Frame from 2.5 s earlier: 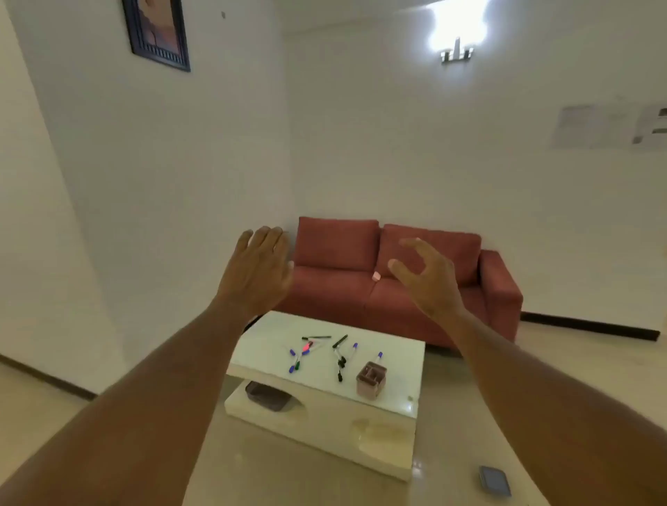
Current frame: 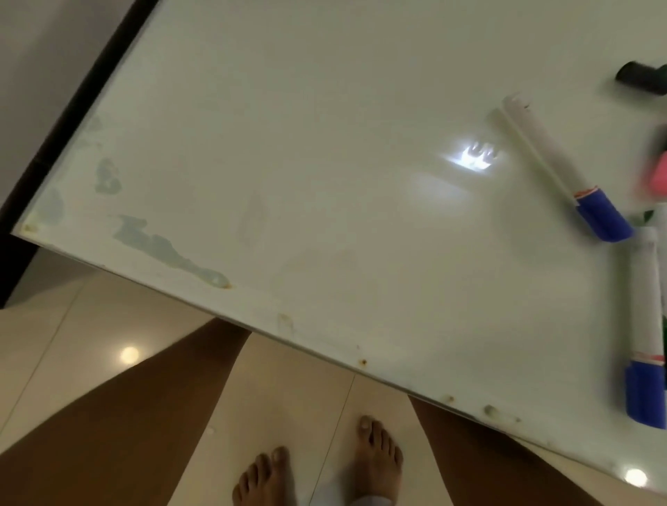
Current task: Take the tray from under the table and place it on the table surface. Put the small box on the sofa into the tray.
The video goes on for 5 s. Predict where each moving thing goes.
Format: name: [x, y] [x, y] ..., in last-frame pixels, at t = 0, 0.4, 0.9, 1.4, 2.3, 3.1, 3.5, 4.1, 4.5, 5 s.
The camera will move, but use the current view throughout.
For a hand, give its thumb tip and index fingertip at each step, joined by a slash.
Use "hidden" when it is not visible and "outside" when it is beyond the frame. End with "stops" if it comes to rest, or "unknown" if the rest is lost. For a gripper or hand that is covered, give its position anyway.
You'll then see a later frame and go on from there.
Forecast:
grey perforated plastic tray: hidden [286, 369] outside hidden outside outside stops
left hand: [290, 495]/[275, 445] [213, 462]/[207, 448] outside unknown
right hand: [364, 422]/[366, 415] [356, 453]/[353, 416] outside unknown

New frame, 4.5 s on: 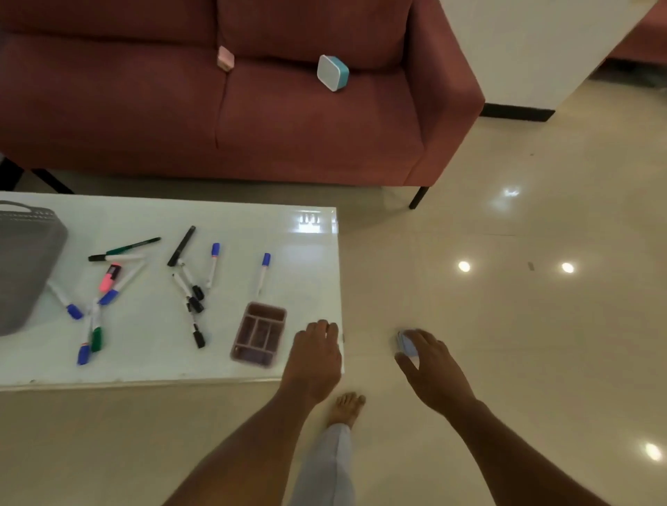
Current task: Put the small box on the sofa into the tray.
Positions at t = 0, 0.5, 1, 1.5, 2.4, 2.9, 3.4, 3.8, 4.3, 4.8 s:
small pink box: [225, 58] [225, 58] [225, 58] [225, 58] [225, 58] [227, 55] [228, 72] [191, 84] [59, 149] outside
teal box with white lid: [332, 72] [332, 72] [332, 72] [332, 72] [325, 73] [277, 74] [272, 68] [214, 42] [32, 84] outside
left hand: [333, 352]/[331, 338] [399, 236]/[397, 233] [406, 142]/[397, 150] [327, 53]/[320, 57] [253, 42]/[248, 49] [226, 48]/[211, 49] [227, 61]/[224, 71] [193, 71]/[194, 81] [57, 135]/[66, 144] outside/[3, 232]
right hand: [399, 352]/[406, 329] [456, 225]/[453, 214] [437, 102]/[426, 98] [367, 35]/[368, 42] [321, 64]/[333, 59] [272, 57]/[277, 64] [268, 53]/[267, 57] [209, 17]/[207, 31] outside/[22, 77] outside

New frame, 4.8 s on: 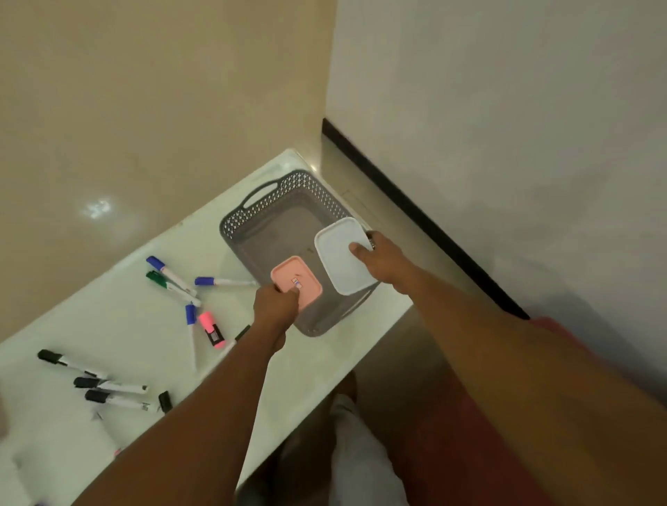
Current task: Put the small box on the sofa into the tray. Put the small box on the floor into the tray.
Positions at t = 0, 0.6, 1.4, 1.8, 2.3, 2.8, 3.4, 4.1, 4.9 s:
small pink box: [296, 283] [314, 297] stops
teal box with white lid: [347, 256] [346, 269] stops
left hand: [295, 291]/[292, 289] [312, 305]/[303, 303] [302, 321]/[299, 313] outside outside outside outside outside outside
right hand: [350, 240]/[361, 235] [351, 255]/[354, 251] [352, 281]/[359, 259] [151, 453]/[157, 416] outside outside outside outside outside

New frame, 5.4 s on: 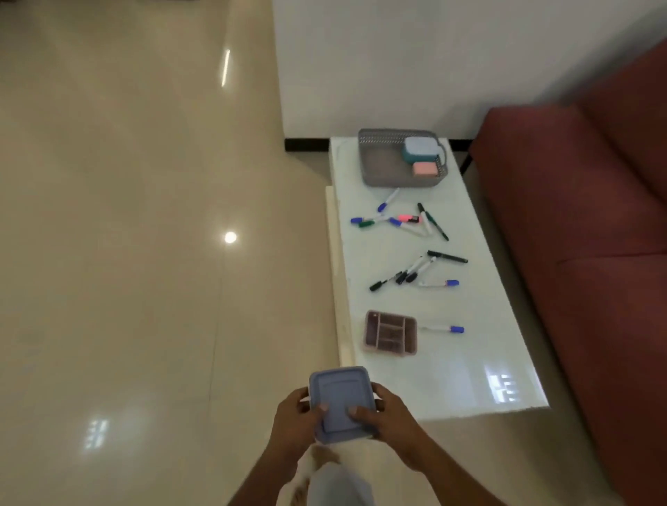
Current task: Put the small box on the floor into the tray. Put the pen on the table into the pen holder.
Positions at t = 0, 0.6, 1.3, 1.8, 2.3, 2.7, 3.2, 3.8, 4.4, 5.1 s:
square blue-grey box: [343, 404] [307, 235] [363, 125] [387, 138] [386, 156] [386, 158] [384, 158] [384, 158] hidden hidden
pinkish-brown pen holder: [391, 333] [391, 333] [391, 333] [391, 333] [391, 333] [391, 333] [391, 333] [391, 333] [390, 321] [397, 318]
left hand: [327, 403]/[322, 393] [293, 209]/[297, 205] [354, 83]/[358, 93] [386, 105]/[386, 111] [388, 136]/[391, 140] [384, 134]/[389, 139] [382, 141]/[392, 148] [379, 251]/[388, 258] [404, 293]/[408, 285] [413, 290]/[409, 291]
right hand: [345, 409]/[354, 387] [303, 220]/[314, 229] [369, 121]/[370, 123] [392, 138]/[394, 134] [384, 146]/[393, 150] [382, 146]/[392, 159] [382, 150]/[386, 160] [365, 297]/[358, 311] [381, 322]/[383, 328] [436, 330]/[441, 345]

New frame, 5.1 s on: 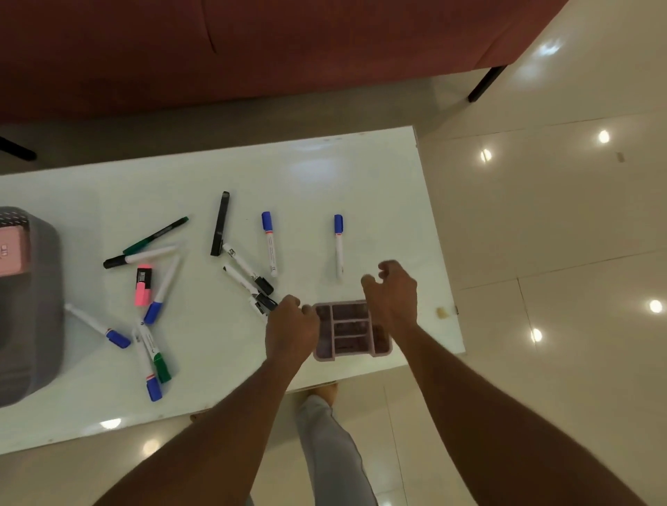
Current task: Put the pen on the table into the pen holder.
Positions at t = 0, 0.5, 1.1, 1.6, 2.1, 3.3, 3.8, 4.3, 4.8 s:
white marker with blue cap: [339, 246] [339, 240] [424, 326] [384, 314] stops
white marker with blue cap: [270, 243] [272, 236] [404, 297] [380, 298] stops
white marker with black cap: [248, 269] [248, 269] [248, 269] [248, 269] [248, 269] [274, 270] [422, 335] [408, 330] [385, 327]
white marker with black cap: [250, 288] [250, 288] [250, 288] [250, 288] [250, 288] [247, 280] [391, 324] [388, 349] [384, 338]
left hand: [304, 305]/[301, 305] [282, 246]/[267, 239] [394, 309]/[403, 298] [367, 305]/[382, 289] [346, 304]/[352, 285] [230, 281]/[235, 274] [381, 333]/[390, 324] [379, 343]/[385, 341] [347, 338]/[354, 335]
right hand: [368, 274]/[382, 263] [332, 246]/[344, 242] [412, 330]/[420, 327] [383, 315]/[385, 304] [383, 321]/[397, 313] [281, 274]/[281, 268] [418, 336]/[423, 323] [403, 330]/[407, 321] [400, 326]/[409, 310]

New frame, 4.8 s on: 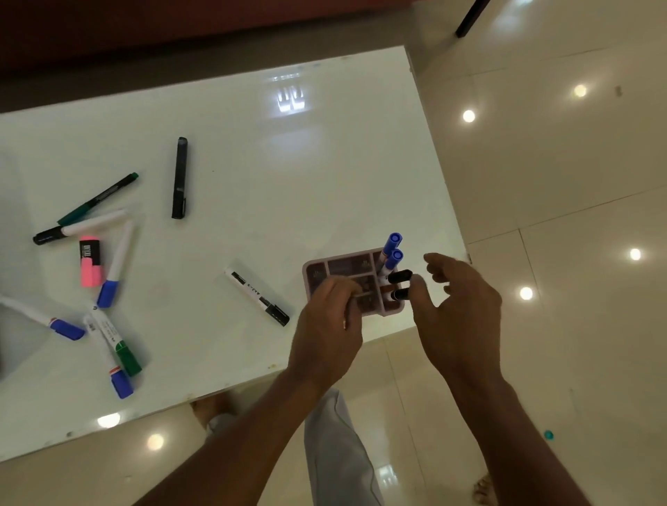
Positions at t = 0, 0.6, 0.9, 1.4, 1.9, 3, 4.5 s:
white marker with black cap: [257, 296] [245, 290] [239, 286] [235, 259] [337, 263] [320, 270] [258, 301]
all-black marker: [180, 177] [180, 177] [177, 173] [189, 182] [276, 268] [307, 263] [251, 292]
white marker with green cap: [117, 340] [117, 340] [117, 340] [117, 340] [117, 340] [117, 340] [178, 382]
white marker with blue cap: [108, 357] [108, 357] [108, 357] [108, 357] [108, 357] [108, 357] [138, 410]
left hand: [350, 298]/[359, 293] [190, 306]/[188, 291] [179, 223]/[176, 202] [178, 201]/[177, 197] [293, 268]/[287, 263] [306, 265]/[303, 243] [138, 395]/[134, 388]
right hand: [417, 273]/[426, 253] [253, 321]/[258, 296] [246, 304]/[251, 296] [235, 261]/[237, 244] [355, 268]/[353, 237] [324, 279]/[345, 234] [190, 374]/[161, 379]

